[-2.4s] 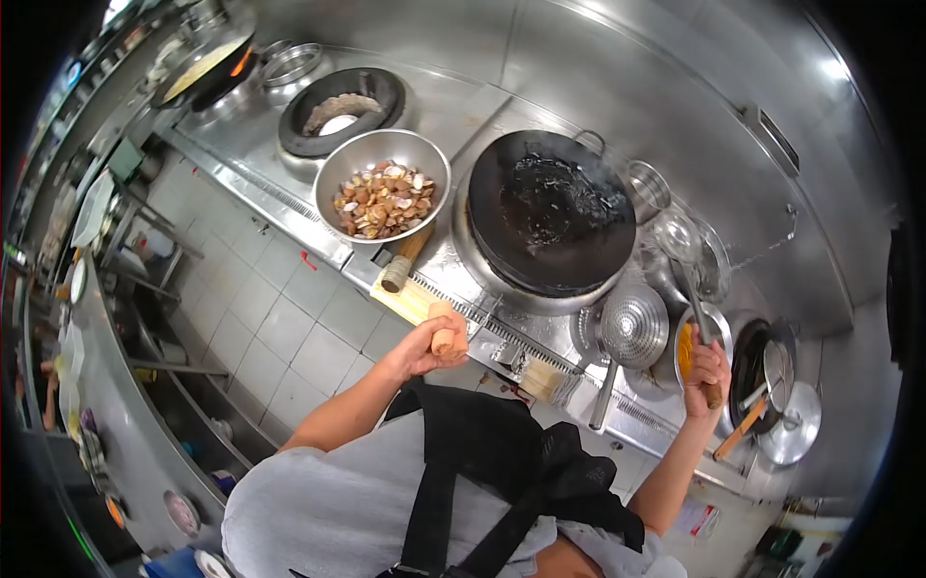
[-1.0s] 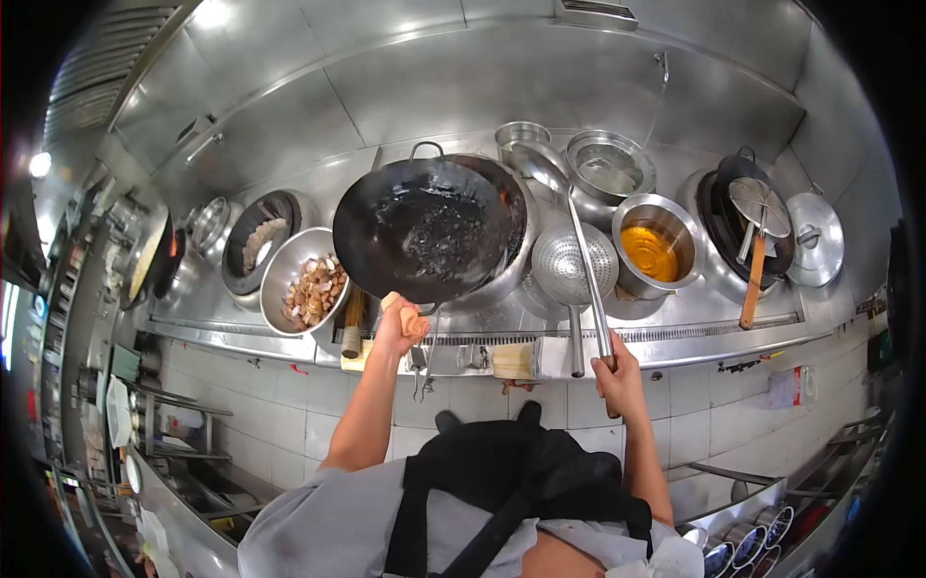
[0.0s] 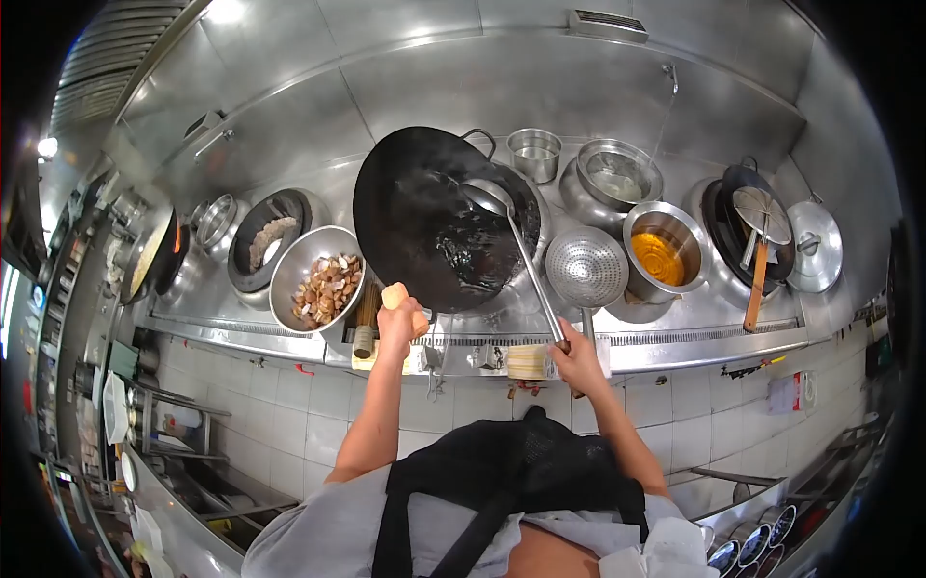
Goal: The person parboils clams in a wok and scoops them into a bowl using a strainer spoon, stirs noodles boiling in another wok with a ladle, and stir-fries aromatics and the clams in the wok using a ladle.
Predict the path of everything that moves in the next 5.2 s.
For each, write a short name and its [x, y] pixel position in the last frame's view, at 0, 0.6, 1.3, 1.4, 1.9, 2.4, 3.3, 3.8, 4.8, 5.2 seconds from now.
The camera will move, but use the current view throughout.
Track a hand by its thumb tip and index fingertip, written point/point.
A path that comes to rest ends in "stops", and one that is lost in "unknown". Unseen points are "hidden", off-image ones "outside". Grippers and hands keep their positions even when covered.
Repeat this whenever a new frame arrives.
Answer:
black wok with loop handles: [437, 220] [469, 219] [451, 216] [450, 216] [455, 224] stops
long steel ladle: [527, 260] [553, 266] [550, 237] [548, 239] [544, 253] [537, 258] [623, 188] [613, 182] [628, 188] [642, 176]
folded orange cloth: [404, 308] [423, 333] [441, 294] [435, 299] [337, 390] [333, 357] [329, 402] [295, 430] hidden hidden
steel mixing bowl: [317, 279] [317, 279] [317, 279] [317, 279] [317, 279] [316, 282] [316, 333] [310, 343] [407, 164] [397, 90]
pile of clams: [327, 289] [327, 289] [327, 289] [327, 289] [327, 289] [326, 292] [323, 352] [320, 374] [447, 218] [459, 229]
left hand: [413, 302]/[414, 304] [443, 336]/[418, 318] [445, 279]/[449, 286] [444, 286]/[448, 293] [321, 374]/[341, 377] [314, 336]/[323, 333] [302, 380]/[318, 376] [276, 398]/[287, 400] [387, 130]/[380, 127] [339, 63]/[343, 52]
right hand: [552, 349]/[557, 318] [577, 353]/[585, 325] [562, 323]/[566, 295] [560, 334]/[566, 304] [535, 342]/[544, 325] [525, 352]/[541, 332] [616, 219]/[617, 222] [605, 221]/[606, 220] [626, 235]/[633, 221] [643, 206]/[650, 202]

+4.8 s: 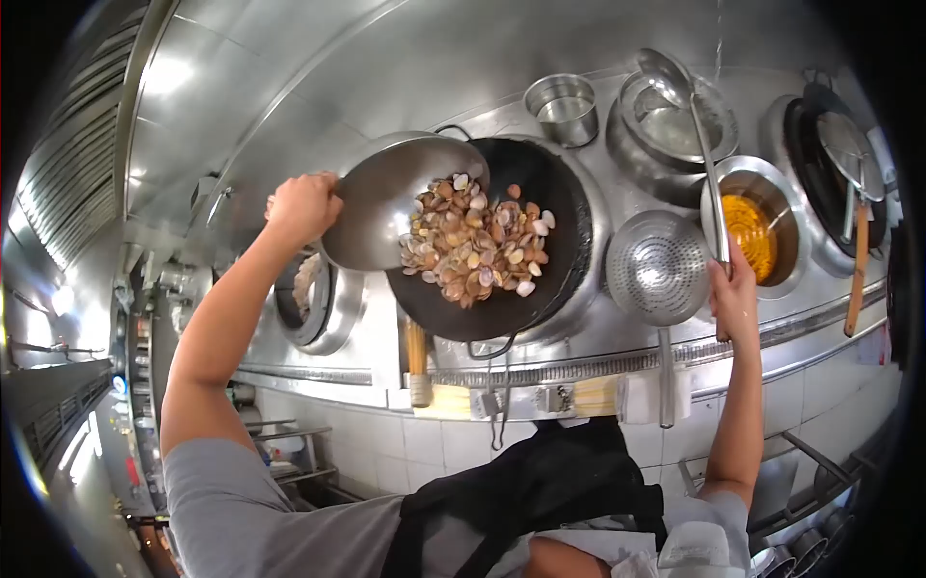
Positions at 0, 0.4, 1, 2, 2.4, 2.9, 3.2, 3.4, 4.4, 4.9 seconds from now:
long steel ladle: [710, 181] [721, 141] [675, 168] [401, 335] [501, 229] [697, 136] [684, 166] [665, 178] [697, 139] [685, 160]
folded orange cloth: hidden hidden [340, 417] [380, 316] [332, 306] [325, 349] [368, 414] [381, 415] [425, 462] [447, 484]
steel mixing bowl: [398, 199] [338, 119] [334, 316] [440, 229] [390, 214] [334, 215] [338, 330] [356, 342] [361, 327] [361, 327]
left hand: [335, 201]/[327, 196] [219, 167]/[217, 148] [315, 394]/[321, 390] [363, 283]/[374, 288] [325, 269]/[319, 272] [296, 322]/[295, 317] [338, 401]/[343, 401] [355, 406]/[361, 409] [452, 499]/[461, 505] [444, 463]/[447, 462]
right hand: [713, 265]/[721, 232] [729, 190]/[737, 180] [717, 174]/[688, 175] [489, 374]/[464, 366] [576, 324]/[560, 271] [704, 181]/[705, 188] [716, 171]/[693, 175] [726, 187]/[690, 184] [702, 227]/[720, 191] [709, 164]/[707, 168]

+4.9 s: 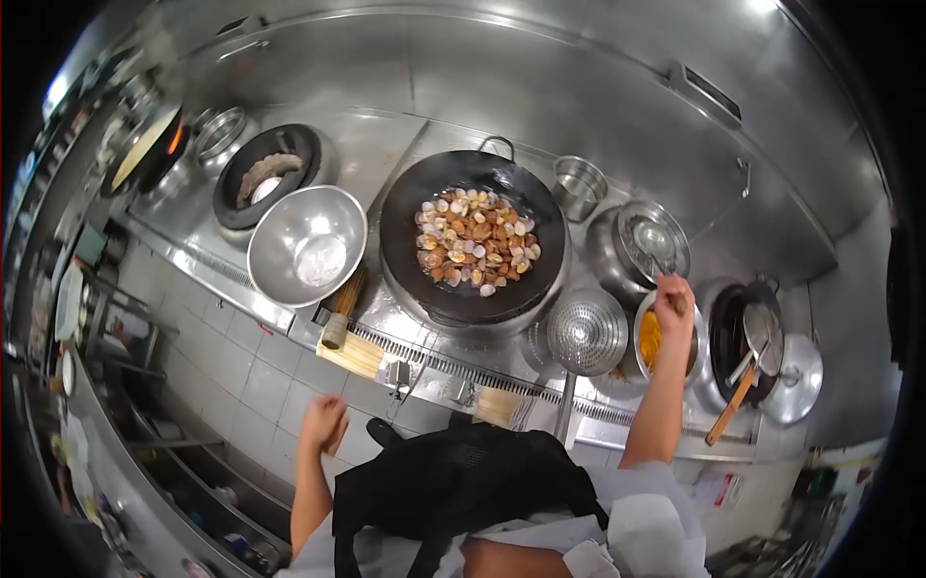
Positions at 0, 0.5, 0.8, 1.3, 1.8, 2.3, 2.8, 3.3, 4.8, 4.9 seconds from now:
long steel ladle: [661, 264] [606, 264] [535, 296] [409, 202] [195, 121] [120, 137] [110, 145] [110, 161] [140, 126] [161, 129]
folded orange cloth: [336, 431] [329, 393] [325, 370] hidden hidden hidden hidden hidden hidden hidden
left hand: [343, 407]/[343, 408] [448, 347]/[448, 329] [330, 386]/[335, 368] [222, 474]/[225, 476] [177, 418]/[174, 420] [150, 378]/[149, 379] [122, 316]/[123, 317] [114, 334]/[115, 335] [103, 277]/[107, 278] [113, 289]/[116, 293]
right hand: [675, 275]/[672, 277] [662, 302]/[626, 286] [564, 337]/[542, 323] [372, 255]/[394, 249] [191, 167]/[204, 151] [127, 152]/[129, 150] [114, 152]/[115, 150] [113, 164]/[116, 161] [137, 153]/[141, 138] [156, 157]/[162, 143]

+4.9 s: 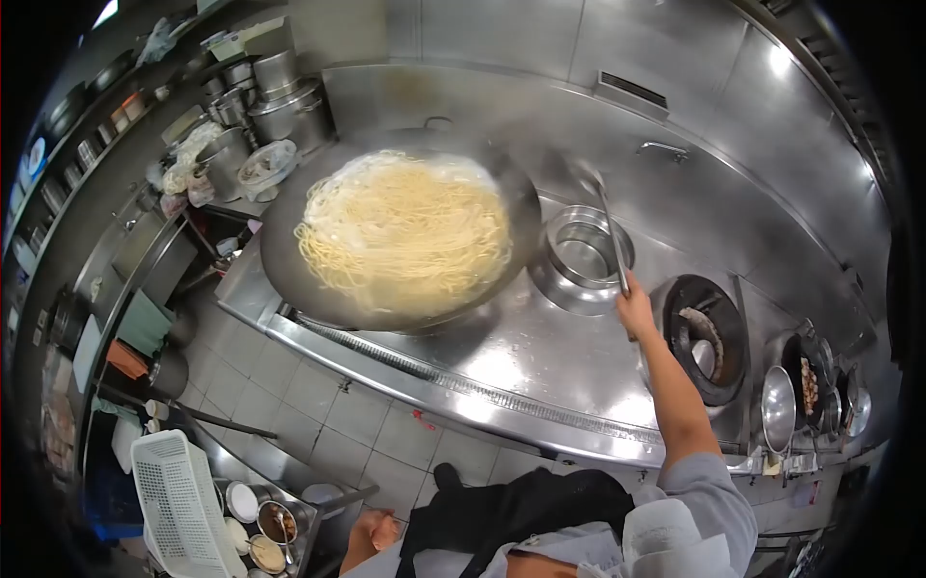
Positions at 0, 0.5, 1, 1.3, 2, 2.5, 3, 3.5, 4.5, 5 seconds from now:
long steel ladle: [612, 234] [720, 338] [792, 443] [798, 519] [839, 490] [849, 408] [841, 385] [843, 387] [847, 393] [850, 386]
folded orange cloth: hidden hidden hidden [665, 506] [803, 469] [820, 459] [804, 493] [798, 495] hidden hidden
left hand: [394, 520]/[397, 521] [405, 504]/[408, 512] [551, 508]/[546, 519] [683, 486]/[677, 484] [814, 454]/[803, 465] [827, 457]/[815, 451] [807, 489]/[801, 482] [803, 491]/[796, 487] unknown
right hand: [620, 295]/[627, 270] [631, 329]/[631, 323] [759, 504]/[762, 482] [765, 554]/[769, 540] [823, 513]/[826, 504] [841, 429]/[840, 430] [844, 387]/[839, 386] [855, 403]/[851, 401] [833, 411]/[834, 407] [843, 401]/[843, 401]

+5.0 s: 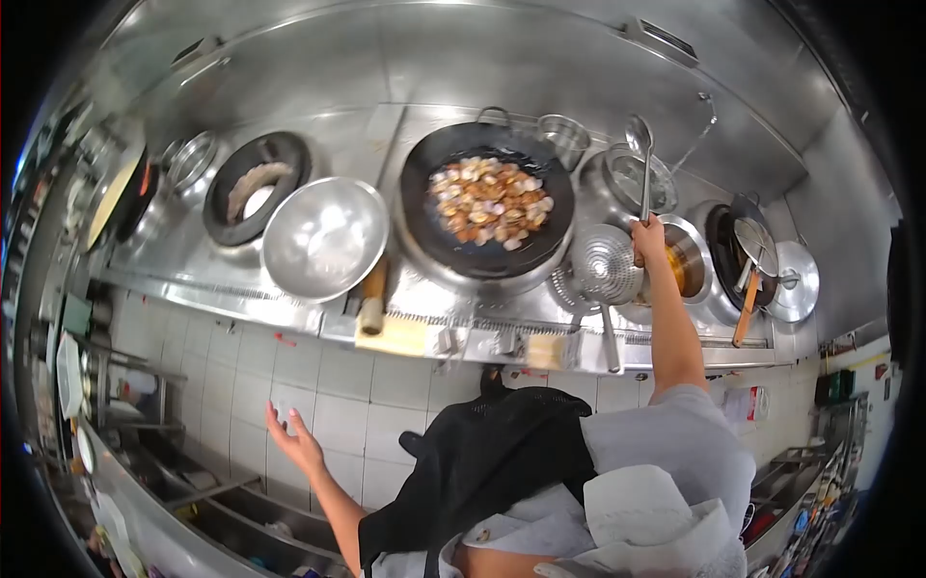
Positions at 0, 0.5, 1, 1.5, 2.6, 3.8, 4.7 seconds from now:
long steel ladle: [645, 185] [652, 191] [630, 165] [592, 182] [637, 173] [565, 201] [572, 196]
pile of clams: [491, 201] [491, 201] [490, 196] [496, 204] [490, 194] [507, 186] [516, 185]
left hand: [292, 412]/[269, 403] [518, 207]/[507, 184] [510, 212]/[503, 179] [496, 184]/[492, 176] [495, 204]/[495, 196] [503, 164]/[478, 149] [499, 164]/[491, 144]
right hand: [632, 218]/[637, 222] [669, 203]/[658, 200] [672, 198]/[646, 189] [618, 241]/[608, 229] [681, 203]/[657, 194] [595, 276]/[590, 249] [607, 277]/[602, 244]

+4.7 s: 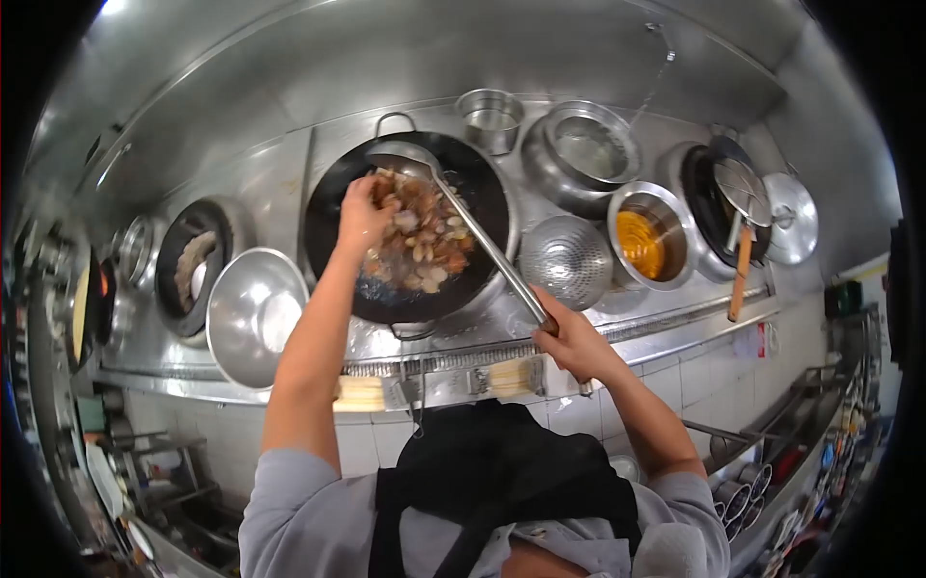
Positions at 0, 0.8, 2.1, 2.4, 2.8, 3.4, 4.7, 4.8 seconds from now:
long steel ladle: [482, 238] [619, 168] [568, 221] [642, 229] [647, 249] [682, 204] [442, 324] [437, 308]
pile of clams: [414, 234] [402, 226] [412, 234] [412, 234] [412, 234] [412, 234] [399, 248] [398, 234]
perforated steel strainer spoon: [564, 263] [564, 263] [564, 263] [564, 263] [568, 265] [537, 276] [362, 220] [383, 226]
left hand: [395, 202]/[379, 179] [446, 253]/[420, 204] [370, 187]/[362, 166] [487, 195]/[495, 177] [589, 330]/[568, 334] [528, 433]/[515, 400] [370, 305]/[364, 302] [398, 304]/[394, 305]
right hand: [542, 341]/[533, 291] [654, 193]/[633, 188] [613, 332]/[619, 298] [651, 316]/[657, 282] [659, 347]/[663, 316] [673, 338]/[680, 295] [446, 373]/[449, 359] [443, 366]/[446, 346]

